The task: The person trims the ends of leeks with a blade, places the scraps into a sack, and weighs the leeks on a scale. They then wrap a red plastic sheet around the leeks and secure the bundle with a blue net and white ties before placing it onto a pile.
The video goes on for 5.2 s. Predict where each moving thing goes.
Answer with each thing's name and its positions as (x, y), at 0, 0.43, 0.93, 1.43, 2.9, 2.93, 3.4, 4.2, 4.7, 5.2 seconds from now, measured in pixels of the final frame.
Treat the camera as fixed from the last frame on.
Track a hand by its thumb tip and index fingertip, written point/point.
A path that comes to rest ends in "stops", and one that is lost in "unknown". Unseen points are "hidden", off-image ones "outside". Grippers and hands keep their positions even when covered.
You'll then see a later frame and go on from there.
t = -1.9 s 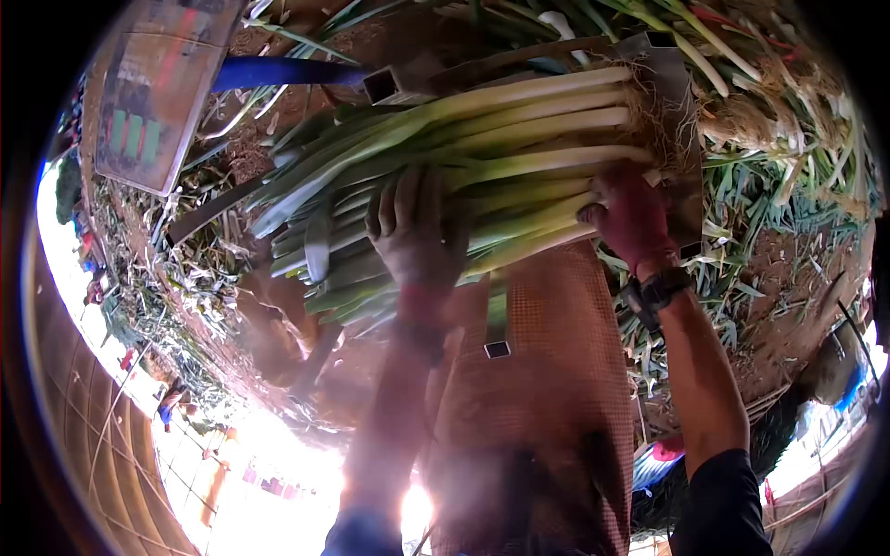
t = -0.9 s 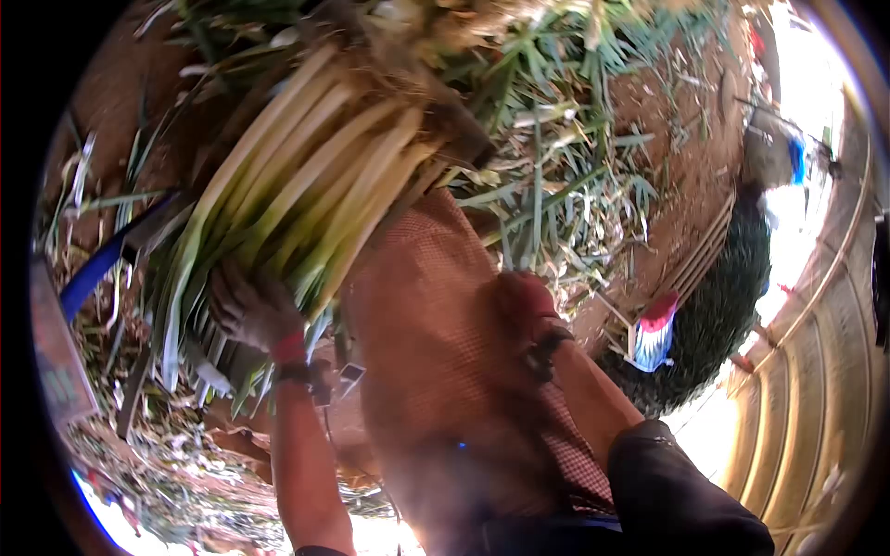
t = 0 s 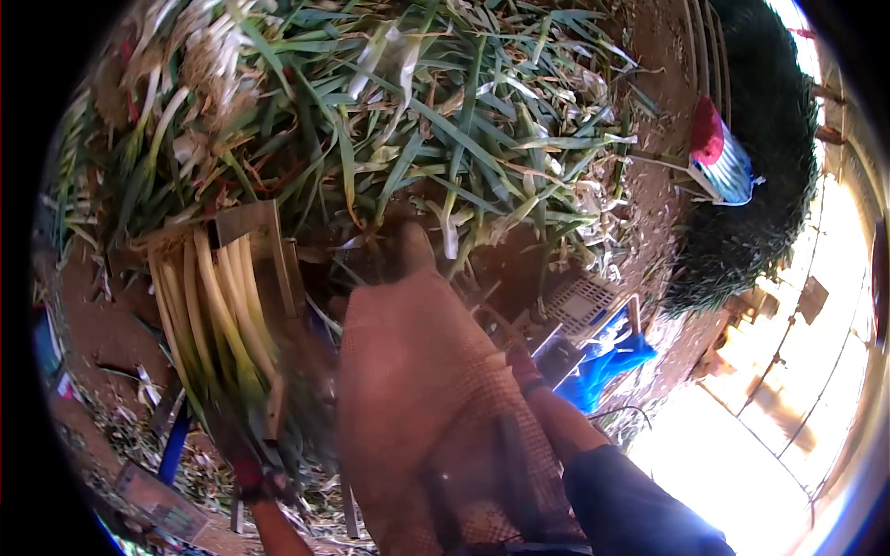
bunch of leek leaf scraps: (445, 118) (445, 118) (445, 118) (462, 87) (518, 52) (523, 50) (597, 87) (604, 238) (543, 294) (481, 327)
left hand: (219, 413)/(205, 399) (260, 231)/(258, 203) (327, 102)/(313, 116) (305, 67)/(309, 75) (554, 1)/(523, 7) outside/(531, 5) (693, 79)/(639, 64) (586, 353)/(615, 297) (440, 434)/(430, 394) (387, 473)/(366, 441)
right hand: (502, 364)/(503, 360) (534, 318)/(529, 316) (564, 223)/(549, 227) (590, 125)/(600, 108) (657, 62)/(646, 65) (665, 59)/(653, 62) (693, 35)/(672, 35) (659, 119)/(602, 115) (495, 172)/(460, 179) (386, 299)/(379, 296)

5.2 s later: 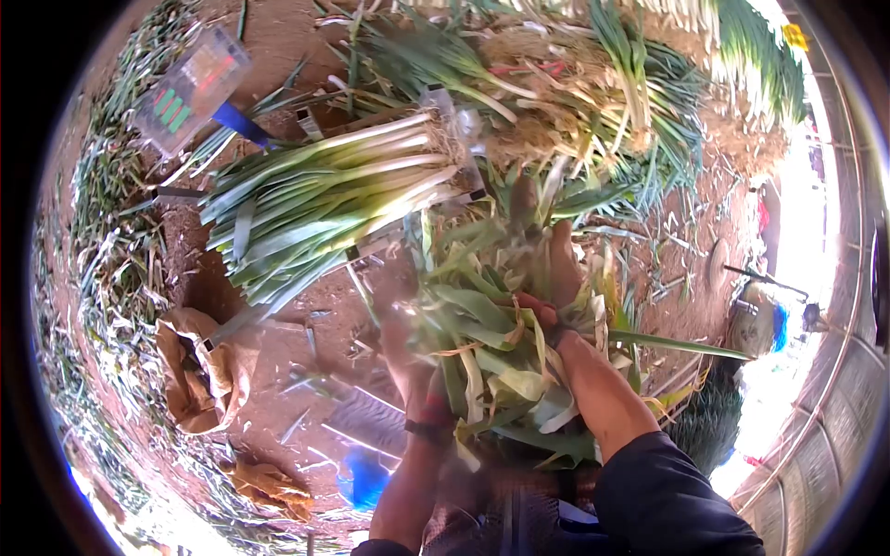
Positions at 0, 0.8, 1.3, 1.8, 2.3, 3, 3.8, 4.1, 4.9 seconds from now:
bunch of leek leaf scraps: (501, 354) (416, 356) (184, 422) hidden hidden hidden hidden hidden hidden
left hand: (440, 344)/(435, 326) (428, 402)/(448, 392) (193, 545)/(187, 532) (348, 530)/(344, 523) (331, 466)/(335, 460) (495, 406)/(485, 389) (484, 396)/(474, 390) (529, 423)/(517, 417) (497, 381)/(501, 361)
right hand: (499, 308)/(485, 303) (470, 287)/(465, 287) (89, 430)/(86, 403) (337, 394)/(350, 372) (533, 378)/(534, 368) (538, 415)/(525, 409) (581, 451)/(577, 449) (542, 463)/(535, 463) (413, 460)/(409, 461)

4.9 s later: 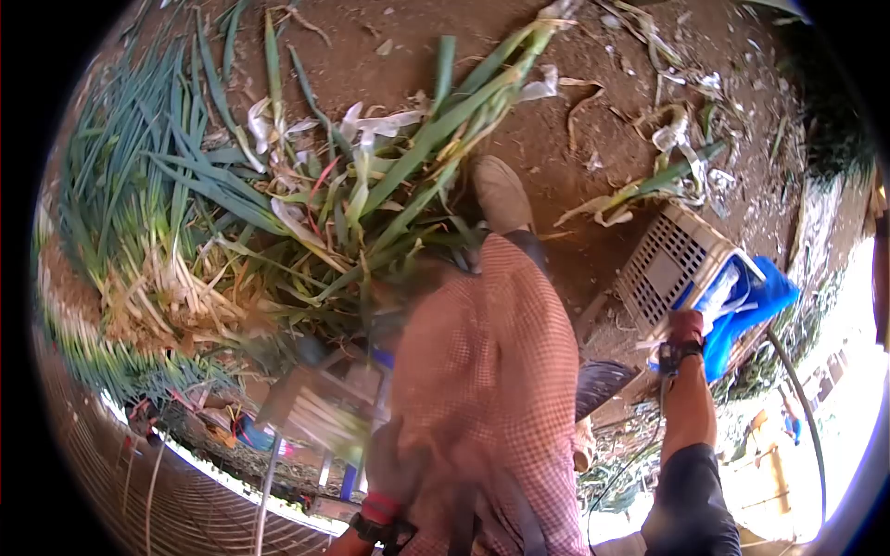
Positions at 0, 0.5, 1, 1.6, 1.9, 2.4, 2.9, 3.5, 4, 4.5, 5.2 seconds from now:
beige plastic basket: (681, 278) (606, 150) (311, 124) (260, 146) (260, 146) (260, 146) (260, 146) (294, 127) (330, 92) stops
blue net bags with white ties: (744, 306) (744, 306) (744, 306) (744, 306) (266, 107) (446, 18) (394, 33) (306, 69) stops
red plastic bag: hidden hidden hidden hidden hidden (311, 112) (311, 112) (311, 112) (303, 137) (297, 120) (271, 179)
left hand: (417, 442)/(394, 414) (435, 461)/(408, 434) (443, 465)/(416, 443) (419, 465)/(400, 443) (417, 456)/(401, 435) (314, 358)/(302, 332) (378, 142)/(375, 125) (298, 204)/(285, 186) (325, 330)/(329, 315) (280, 322)/(312, 305) (225, 335)/(235, 287)
right hand: (674, 313)/(675, 316) (596, 161)/(587, 155) (261, 255)/(269, 231) (325, 231)/(336, 193) (235, 212)/(211, 201) (426, 75)/(435, 67) (269, 169)/(271, 161) (243, 148)/(254, 140) (248, 158)/(246, 157) (237, 150)/(247, 137) (252, 252)/(259, 239)

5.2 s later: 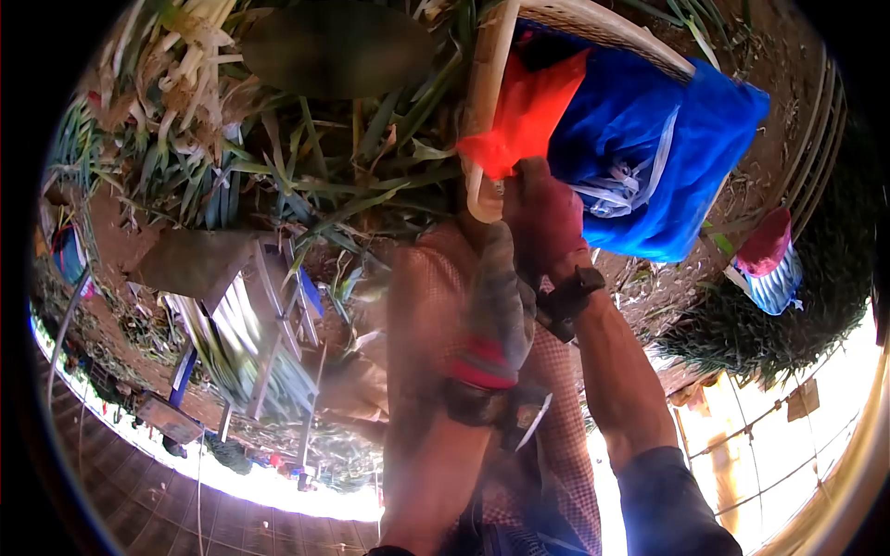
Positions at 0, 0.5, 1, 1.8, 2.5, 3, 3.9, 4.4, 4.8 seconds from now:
red plastic bag: (528, 114) (529, 117) (520, 143) (510, 74) (510, 74) (513, 53) (413, 293) (355, 276) (323, 311)
left hand: (447, 236)/(505, 203) (454, 262)/(498, 224) (454, 274)/(507, 232) (463, 287)/(485, 270) (525, 316)/(525, 281) (515, 95)/(490, 90) (451, 402)/(470, 375) (395, 413)/(391, 383) (281, 334)/(287, 312)
right hand: (510, 173)/(519, 169) (510, 180)/(521, 177) (521, 206)/(530, 203) (484, 257)/(486, 266) (552, 188)/(557, 189) (681, 147)/(672, 160) (501, 298)/(464, 308) (424, 316)/(419, 324) (383, 325)/(387, 330)

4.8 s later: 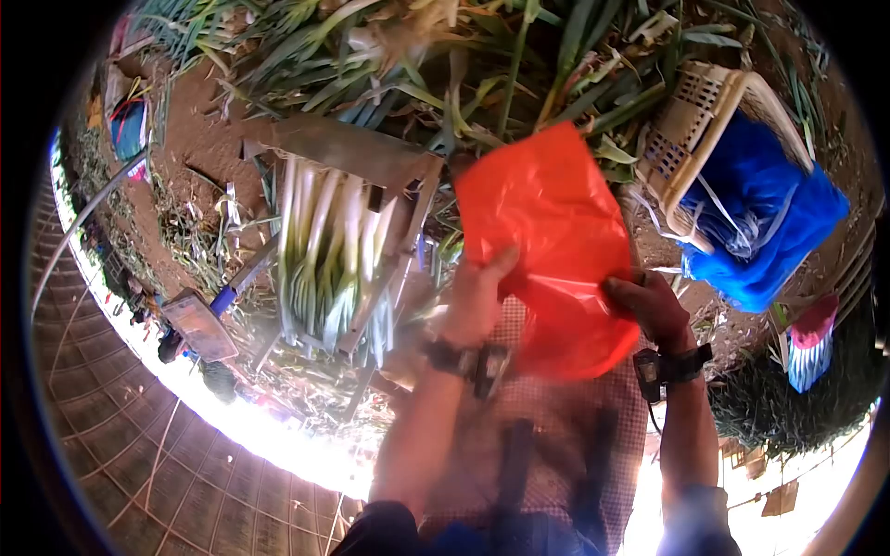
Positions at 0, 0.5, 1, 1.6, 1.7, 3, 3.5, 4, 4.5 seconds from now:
red plastic bag: (549, 250) (370, 312) (364, 264) (366, 270) (366, 276) (361, 293) (356, 294) (359, 294) (364, 297)
metal rack end plate: (355, 150) (323, 141) (356, 118) (380, 115) (384, 115) (432, 142) (477, 126) (525, 96) (593, 35)
left hand: (518, 255)/(516, 237) (367, 326)/(370, 324) (359, 292)/(355, 292) (354, 304)/(355, 287) (354, 303)/(352, 287) (353, 327)/(353, 325) stops
right hand: (611, 281)/(603, 288) (351, 174)/(369, 171) (375, 152)/(387, 149) (352, 153)/(374, 151) (352, 164)/(375, 163) (349, 196)/(373, 200) (373, 149)/(384, 144) (459, 110)/(449, 103) (624, 40)/(614, 29)

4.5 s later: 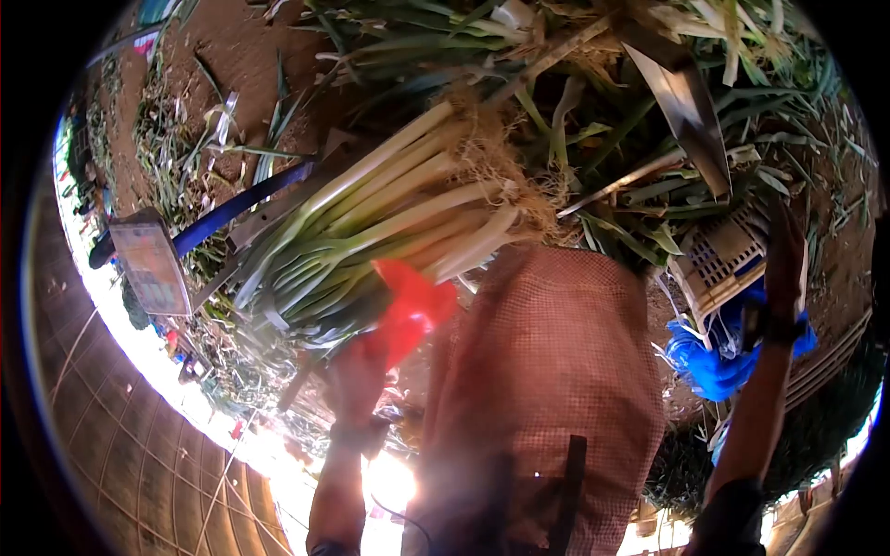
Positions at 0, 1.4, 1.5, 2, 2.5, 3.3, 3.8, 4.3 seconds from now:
red plastic bag: (410, 309) (579, 299) (586, 302) (603, 275) (602, 290) (589, 275) (619, 290) (590, 387)
left hand: (387, 336)/(378, 336) (515, 318)/(515, 311) (526, 316)/(526, 308) (612, 329)/(595, 309) (578, 322)/(571, 324) (599, 305)/(597, 305) (635, 344)/(641, 315) (566, 350)/(557, 330)
right hand: (780, 209)/(769, 187) (604, 344)/(606, 321) (614, 347)/(601, 335) (603, 330)/(599, 323) (637, 299)/(630, 295) (598, 358)/(598, 352) (628, 360)/(628, 357) (642, 396)/(648, 392)

